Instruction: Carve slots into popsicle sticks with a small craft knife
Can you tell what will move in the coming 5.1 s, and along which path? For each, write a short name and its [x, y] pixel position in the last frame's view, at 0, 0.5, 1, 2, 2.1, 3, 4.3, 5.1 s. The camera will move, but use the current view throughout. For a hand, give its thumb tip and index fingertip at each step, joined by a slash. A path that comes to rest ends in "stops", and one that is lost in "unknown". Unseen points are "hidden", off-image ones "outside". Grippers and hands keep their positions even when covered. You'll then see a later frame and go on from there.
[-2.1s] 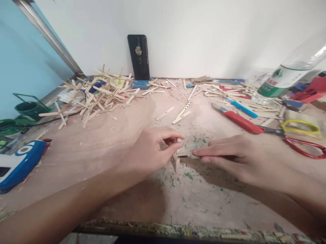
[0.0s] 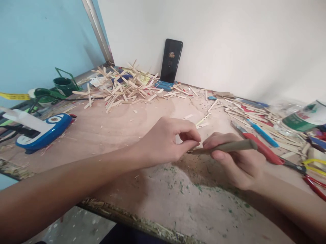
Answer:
small craft knife with olive-gray handle: [224, 147] [220, 145] [216, 143] [211, 134] [211, 134] [232, 134] [223, 135] [218, 141]
wooden popsicle stick with carved slot: hidden hidden hidden [197, 146] [198, 148] [194, 157] [191, 152] [189, 152]
left hand: [194, 142]/[200, 148] [194, 142]/[200, 149] [193, 141]/[199, 146] [197, 132]/[191, 135] [198, 132]/[191, 135] [185, 151]/[183, 155] [183, 154]/[179, 156] [180, 154]/[181, 158]

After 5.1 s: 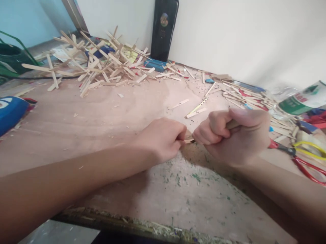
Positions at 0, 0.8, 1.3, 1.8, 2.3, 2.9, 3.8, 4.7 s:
small craft knife with olive-gray handle: [229, 126] [232, 127] [235, 124] [236, 129] [231, 135] [230, 117] [257, 113] [263, 113]
wooden popsicle stick with carved slot: [186, 141] [186, 142] [188, 141] [186, 142] [188, 143] [188, 144] [192, 147] [173, 148]
left hand: [176, 143]/[177, 147] [172, 141]/[178, 149] [172, 139]/[176, 147] [172, 141]/[177, 149] [173, 143]/[177, 150] [176, 143]/[177, 150] [180, 144]/[178, 148] [167, 153]/[160, 153]
right hand: [219, 106]/[232, 134] [233, 103]/[231, 135] [229, 97]/[234, 136] [221, 100]/[238, 139] [223, 104]/[236, 142] [223, 95]/[236, 124] [274, 67]/[245, 129] [284, 61]/[254, 130]

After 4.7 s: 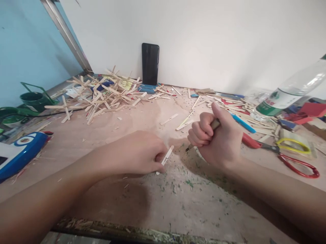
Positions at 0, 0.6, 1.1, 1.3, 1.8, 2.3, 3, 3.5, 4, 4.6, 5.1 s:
small craft knife with olive-gray handle: [213, 125] [205, 131] [202, 133] [201, 133] [199, 139] [202, 141] [211, 138] [213, 134] [216, 128] [212, 129] [210, 130]
wooden popsicle stick with carved slot: [166, 159] [182, 154] [181, 154] [180, 154] [179, 153] [180, 153] [181, 153] [183, 154] [181, 149] stops
left hand: [161, 164]/[154, 164] [170, 153]/[171, 159] [169, 152]/[170, 160] [169, 152]/[170, 159] [166, 153]/[169, 160] [167, 153]/[170, 160] [171, 154]/[168, 159] [172, 154]/[170, 159] [172, 146]/[168, 154] [175, 155]/[172, 150] [175, 156]/[171, 150]
right hand: [208, 98]/[217, 137] [203, 98]/[210, 143] [198, 101]/[210, 143] [195, 107]/[209, 144] [184, 117]/[207, 148] [185, 123]/[208, 147] [201, 116]/[211, 146] [207, 111]/[214, 145] [215, 100]/[210, 134] [209, 106]/[205, 135] [208, 105]/[207, 138]

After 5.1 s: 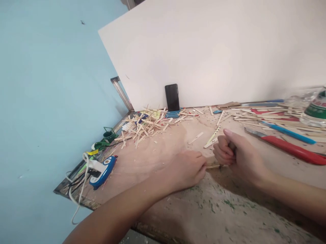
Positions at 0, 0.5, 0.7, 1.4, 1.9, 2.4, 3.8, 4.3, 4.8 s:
small craft knife with olive-gray handle: [230, 146] [229, 151] [227, 149] [244, 131] [239, 140] [228, 149] [228, 152] stops
wooden popsicle stick with carved slot: [211, 167] [208, 162] [198, 157] [199, 151] [215, 170] [214, 171] [212, 172] [214, 172] [207, 169]
left hand: [207, 174]/[203, 168] [207, 171]/[201, 166] [201, 157]/[194, 156] [195, 151]/[195, 155] [206, 169]/[204, 175] [206, 171]/[206, 176] [203, 171]/[204, 180] [207, 173]/[207, 178] [207, 175]/[199, 171]
right hand: [221, 127]/[232, 154] [215, 131]/[224, 153] [215, 128]/[223, 152] [228, 106]/[252, 140] [224, 120]/[246, 149] [214, 132]/[236, 158] [214, 135]/[233, 159] [215, 136]/[219, 157] [216, 136]/[216, 155]

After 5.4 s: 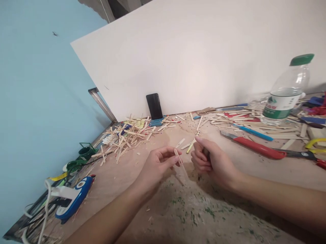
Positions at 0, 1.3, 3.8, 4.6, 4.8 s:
small craft knife with olive-gray handle: [205, 152] [194, 161] [193, 167] [193, 159] [195, 154]
wooden popsicle stick with carved slot: [180, 163] [185, 181] [174, 188] [192, 184] [192, 183]
left hand: [183, 156]/[182, 156] [184, 183]/[189, 189] [202, 141]/[196, 153] [184, 183]/[191, 193] [184, 182]/[192, 191]
right hand: [193, 136]/[196, 156] [179, 148]/[206, 170] [176, 150]/[195, 172] [174, 146]/[204, 160] [176, 138]/[206, 156]

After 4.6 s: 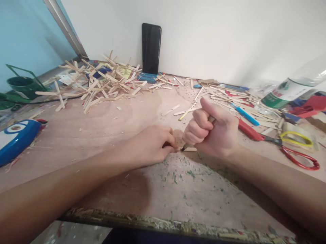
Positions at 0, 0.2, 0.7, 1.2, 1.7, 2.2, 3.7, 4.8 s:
small craft knife with olive-gray handle: [208, 122] [213, 117] [213, 120] [211, 120] [183, 138] [181, 139] [181, 138] hidden
wooden popsicle stick with carved slot: [184, 150] [185, 149] [182, 145] [182, 143] [182, 144] [182, 143] [183, 143] hidden
left hand: [172, 148]/[177, 157] [172, 147]/[178, 156] [173, 147]/[172, 154] [172, 144]/[169, 151] stops
right hand: [195, 95]/[212, 127] [201, 83]/[218, 123] [210, 82]/[216, 130] [209, 81]/[219, 129] [189, 87]/[211, 129] [186, 85]/[209, 130] [188, 86]/[212, 127] [197, 97]/[200, 137]

